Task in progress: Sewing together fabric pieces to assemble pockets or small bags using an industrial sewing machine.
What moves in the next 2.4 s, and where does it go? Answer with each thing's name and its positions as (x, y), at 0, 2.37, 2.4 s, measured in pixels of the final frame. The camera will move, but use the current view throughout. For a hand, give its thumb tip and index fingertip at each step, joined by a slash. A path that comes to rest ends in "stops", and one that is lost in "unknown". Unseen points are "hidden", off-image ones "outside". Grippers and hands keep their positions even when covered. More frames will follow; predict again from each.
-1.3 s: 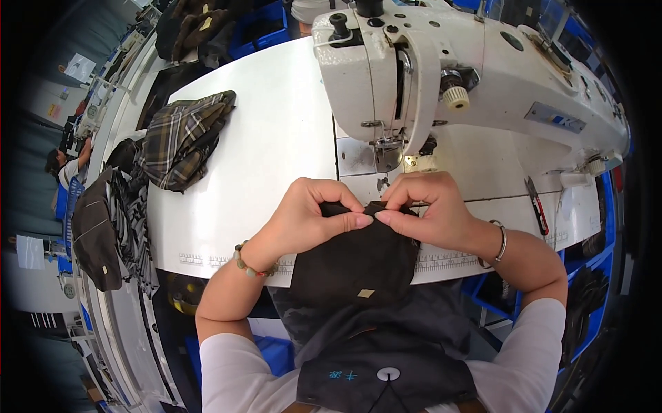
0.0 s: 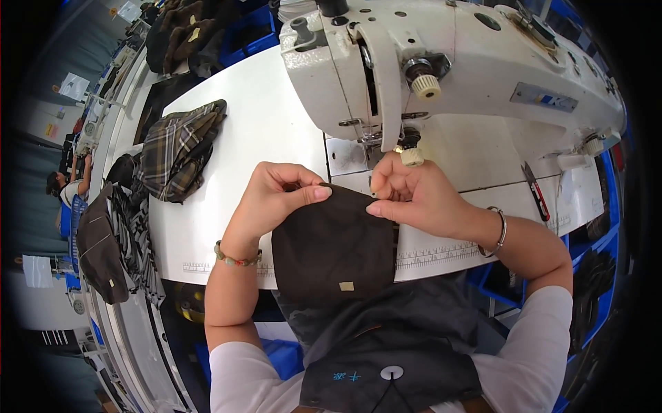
dark brown fabric piece: (334, 246) (283, 170) (282, 169)
left hand: (326, 190)/(323, 190) (332, 197)/(355, 162) (329, 198)/(353, 162)
right hand: (374, 210)/(383, 207) (386, 187)/(382, 182) (386, 188)/(382, 183)

